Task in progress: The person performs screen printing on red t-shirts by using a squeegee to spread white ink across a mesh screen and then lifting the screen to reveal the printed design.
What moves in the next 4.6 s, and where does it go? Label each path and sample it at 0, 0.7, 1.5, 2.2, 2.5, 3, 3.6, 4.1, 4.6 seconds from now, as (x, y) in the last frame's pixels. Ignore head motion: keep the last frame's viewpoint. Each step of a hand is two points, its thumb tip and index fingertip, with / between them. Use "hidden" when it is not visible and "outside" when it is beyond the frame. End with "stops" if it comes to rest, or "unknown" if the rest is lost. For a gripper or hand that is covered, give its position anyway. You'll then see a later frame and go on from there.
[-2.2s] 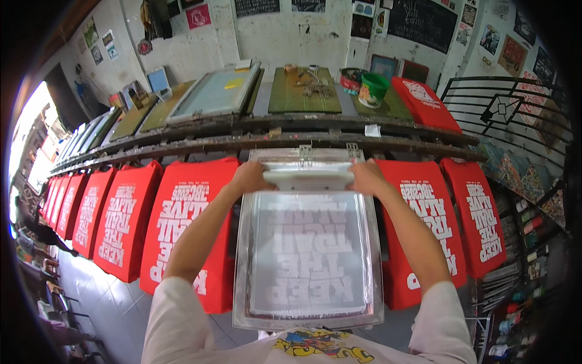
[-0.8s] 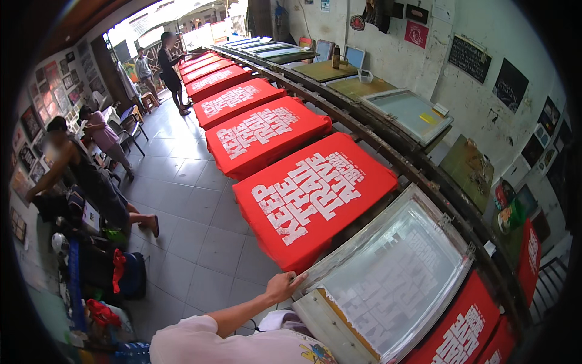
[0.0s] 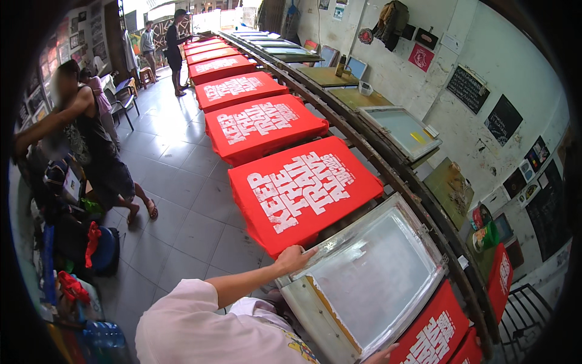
metal-framed mesh printing screen: (366, 280) (302, 202) (298, 193) (305, 194) stops
squeegee with yellow blade: (323, 320) (248, 251) (237, 213) (245, 214) (247, 215) (249, 211) stops
left hand: (318, 253)/(301, 263) (220, 178)/(216, 192) (239, 159)/(226, 165) (248, 161)/(240, 167) (250, 164)/(246, 166) (262, 156)/(261, 158) (261, 155)/(258, 162) (261, 151)/(254, 160) (258, 149)/(256, 149)
right hand: (391, 341)/(385, 342) (335, 269)/(333, 276) (308, 255)/(303, 266) (315, 256)/(311, 265) (314, 251)/(315, 261) (348, 223)/(353, 239) (348, 223)/(350, 236) (346, 216)/(345, 235) (348, 211)/(349, 226)

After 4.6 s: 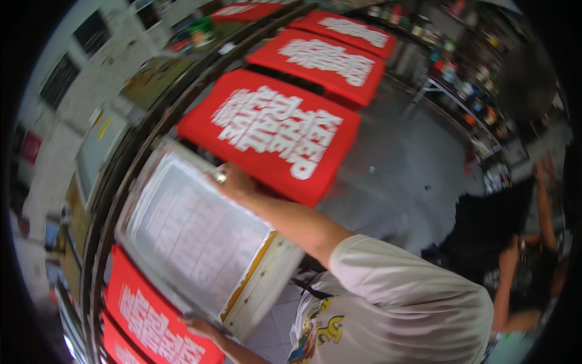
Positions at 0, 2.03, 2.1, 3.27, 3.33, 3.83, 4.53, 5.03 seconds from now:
metal-framed mesh printing screen: (202, 235) (199, 228) (200, 234) (194, 234) (198, 234) (194, 241) (195, 237) (190, 242)
squeegee with yellow blade: (261, 284) (261, 284) (261, 284) (259, 267) (262, 268) (261, 268) (262, 263) (257, 263)
left hand: (182, 315)/(182, 317) (182, 295)/(188, 298) (183, 295)/(190, 298) (187, 294)/(189, 291) (185, 296)/(187, 293) stops
right hand: (206, 177)/(219, 172) (348, 235)/(350, 231) (343, 224)/(345, 221) (241, 162)/(244, 154) (239, 166)/(241, 157) (237, 172)/(238, 163) (237, 173)/(242, 163) (233, 173)/(236, 166)

